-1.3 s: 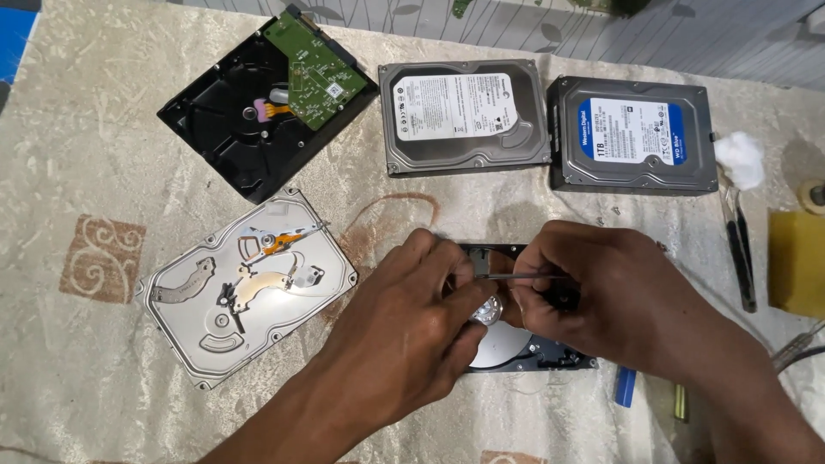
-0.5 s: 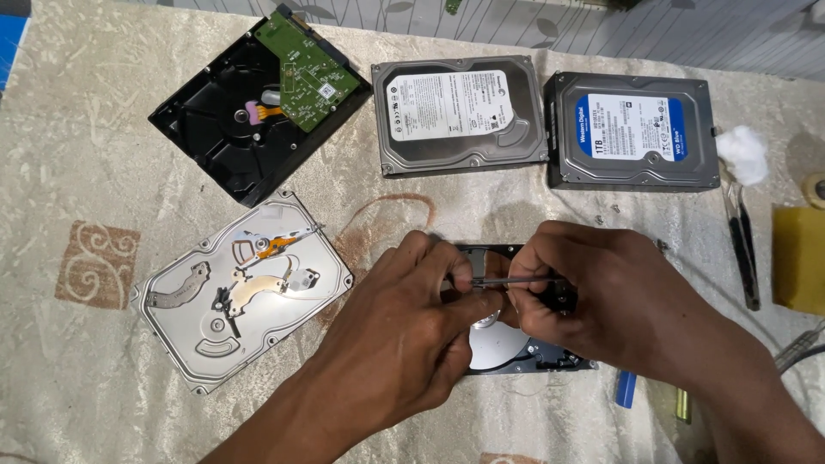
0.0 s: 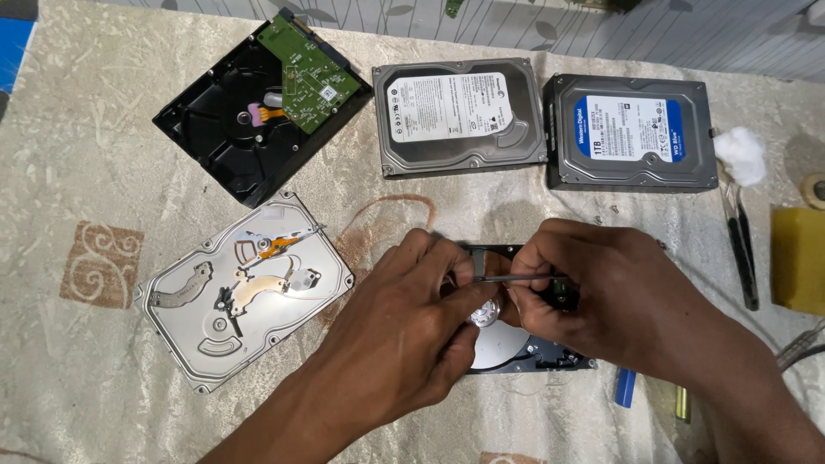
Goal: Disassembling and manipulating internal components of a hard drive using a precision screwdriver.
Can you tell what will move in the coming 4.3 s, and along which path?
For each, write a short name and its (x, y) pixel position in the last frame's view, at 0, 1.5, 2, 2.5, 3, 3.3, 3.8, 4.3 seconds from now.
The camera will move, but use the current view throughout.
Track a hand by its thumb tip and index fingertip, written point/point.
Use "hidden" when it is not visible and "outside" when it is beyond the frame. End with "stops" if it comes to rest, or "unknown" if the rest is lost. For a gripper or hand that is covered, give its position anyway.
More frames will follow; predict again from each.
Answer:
left hand: (474, 326)/(491, 293) (492, 329)/(465, 289) (474, 333)/(488, 296) (465, 337)/(499, 298) (467, 335)/(496, 285) (476, 326)/(493, 287) (482, 316)/(496, 281) (473, 325)/(492, 287)

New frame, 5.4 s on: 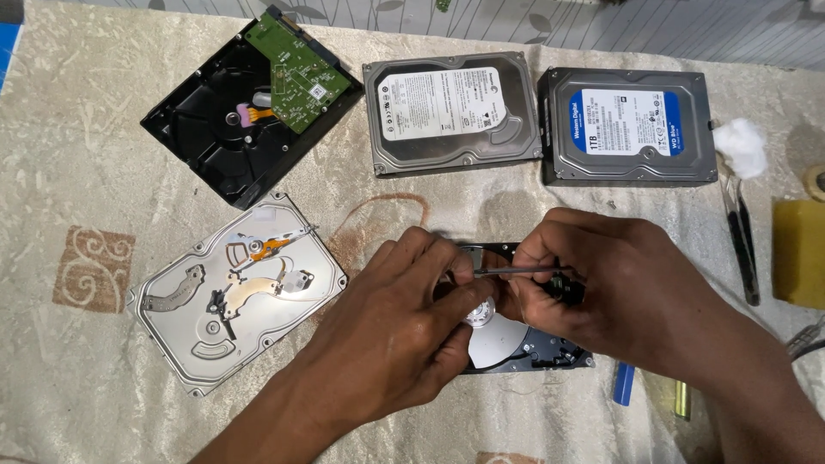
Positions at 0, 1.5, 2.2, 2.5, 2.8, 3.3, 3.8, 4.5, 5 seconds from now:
precision screwdriver with dark blue handle: (554, 269) (552, 272) (528, 312) (520, 320) (514, 328) (506, 336) (502, 337) (497, 344) (499, 345)
left hand: (467, 325)/(485, 291) (470, 327)/(477, 294) (457, 337)/(474, 291) (453, 341)/(466, 300) (465, 327)/(457, 305) (465, 328)/(459, 313) (470, 332)/(467, 308) stops
right hand: (519, 295)/(539, 288) (522, 298)/(537, 288) (513, 326)/(511, 312) (512, 315)/(506, 311) (507, 323)/(513, 319) (503, 332)/(514, 323) (497, 332)/(509, 322) stops

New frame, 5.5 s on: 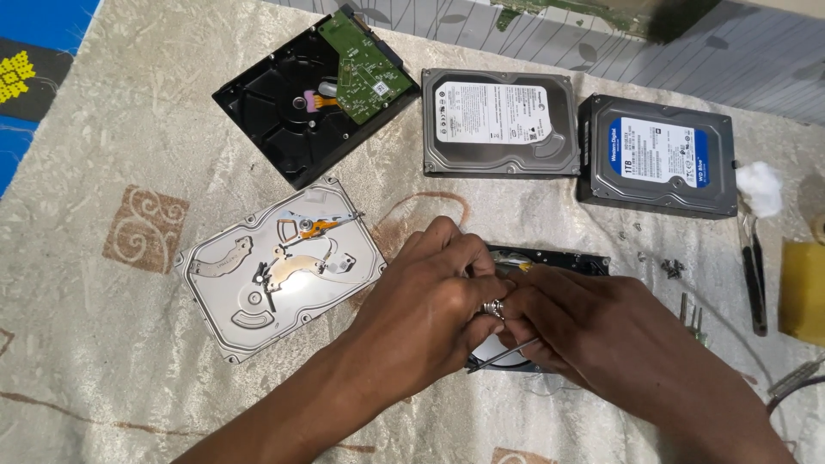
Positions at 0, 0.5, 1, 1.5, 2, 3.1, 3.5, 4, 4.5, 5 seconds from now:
precision screwdriver with dark blue handle: (528, 343) (542, 342) (536, 341) (530, 346) (541, 353) (602, 327) (599, 324) (595, 329) (596, 333) (705, 327)
left hand: (497, 325)/(501, 306) (495, 327)/(508, 300) (496, 326)/(502, 302) (496, 327)/(501, 304) (498, 330)/(509, 297) (499, 330)/(511, 293) (500, 332)/(512, 294) (502, 331)/(514, 293) (499, 330)/(505, 297) (496, 332)/(510, 285)
right hand: (511, 329)/(531, 322) (524, 328)/(517, 312) (512, 320)/(521, 322) (509, 324)/(525, 321) (514, 329)/(513, 310) (627, 359)/(602, 321) (619, 359)/(597, 318) (618, 371)/(600, 316) (561, 361)/(585, 308) (678, 353)/(696, 305)

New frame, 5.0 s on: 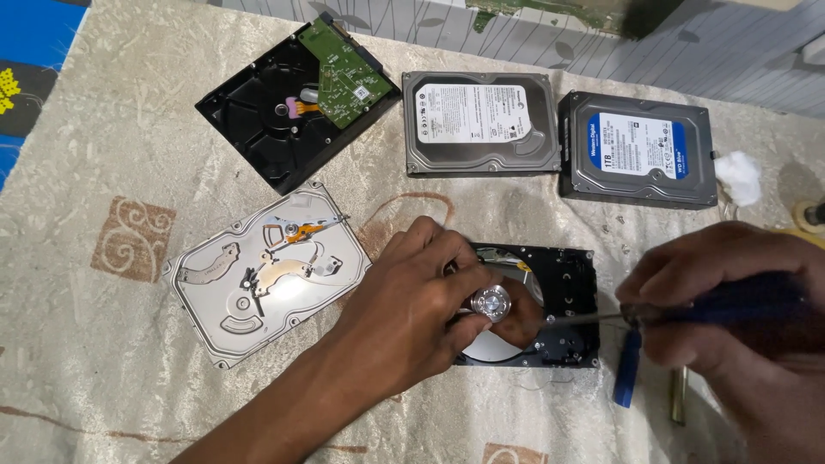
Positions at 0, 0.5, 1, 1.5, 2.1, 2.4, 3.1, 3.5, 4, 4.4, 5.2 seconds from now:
precision screwdriver with dark blue handle: (677, 311) (591, 315) (577, 315) (569, 319) (563, 318) (560, 315) (555, 307) (553, 310) (570, 321) (549, 333) (534, 329)
left hand: (483, 327)/(495, 279) (494, 325)/(520, 291) (497, 324)/(518, 290) (496, 324)/(516, 290) (494, 324)/(502, 302) (494, 326)/(505, 300) (494, 330)/(501, 298) (495, 328)/(502, 298) (494, 325)/(500, 308) (490, 326)/(500, 290) (487, 323)/(501, 286)
right hand: (652, 337)/(668, 290) (544, 326)/(560, 306) (557, 331)/(557, 306) (531, 339)/(540, 311) (544, 330)/(538, 300) (540, 329)/(541, 300) (536, 326)/(564, 283) (537, 317)/(548, 298) (523, 343)/(576, 287) (502, 345)/(539, 306) (523, 344)/(525, 309)

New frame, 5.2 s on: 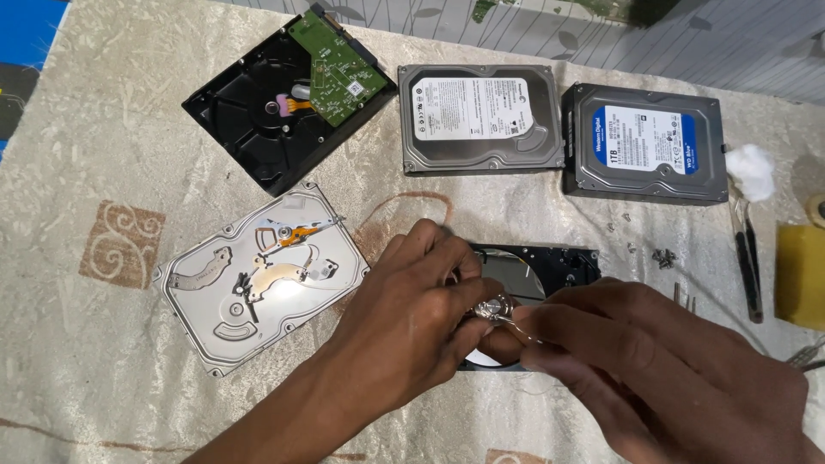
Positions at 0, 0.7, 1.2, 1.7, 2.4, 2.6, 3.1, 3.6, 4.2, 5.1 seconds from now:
precision screwdriver with dark blue handle: (536, 340) (507, 325) (590, 338) (572, 339) (566, 327) (566, 327) (563, 326) (564, 323) (555, 331) (554, 318)
left hand: (488, 327)/(502, 289) (489, 326)/(502, 293) (485, 331)/(502, 283) (493, 329)/(510, 286) (494, 327)/(525, 292) stops
right hand: (525, 356)/(527, 318) (573, 370)/(496, 344) (595, 392)/(560, 310) (562, 363)/(540, 320) (553, 338)/(548, 294) (547, 335)/(549, 292) (553, 340)/(548, 287) (557, 336)/(548, 289) (535, 344)/(530, 330) (563, 330)/(540, 289)

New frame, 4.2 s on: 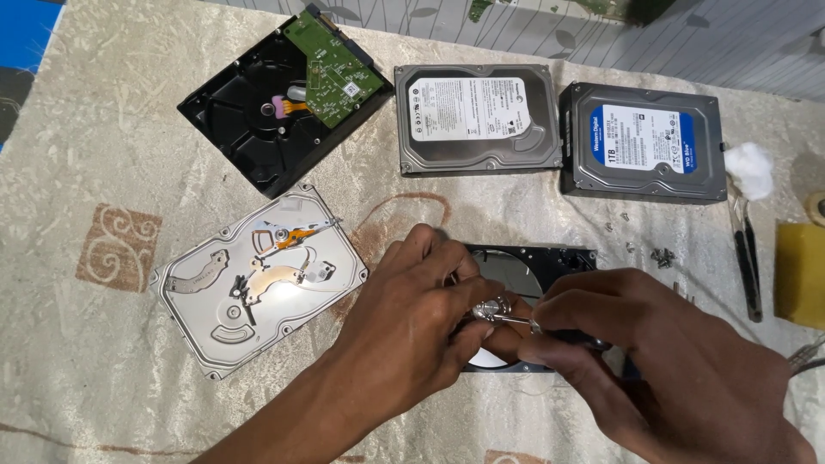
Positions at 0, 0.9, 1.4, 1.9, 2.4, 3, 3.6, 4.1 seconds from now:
precision screwdriver with dark blue handle: (552, 331) (551, 318) (567, 295) (542, 320) (534, 322) (524, 322) (523, 319) (529, 325)
left hand: (489, 326)/(518, 294) (491, 324)/(518, 294) (489, 331)/(497, 291) (483, 325)/(510, 274) (487, 322)/(495, 287) (486, 312)/(500, 287) stops
right hand: (532, 344)/(527, 330) (559, 330)/(537, 289) (566, 311)/(562, 279) (522, 319)/(514, 302) (517, 324)/(510, 305) (506, 324)/(521, 317) (500, 320)/(526, 318) (504, 327)/(524, 317)

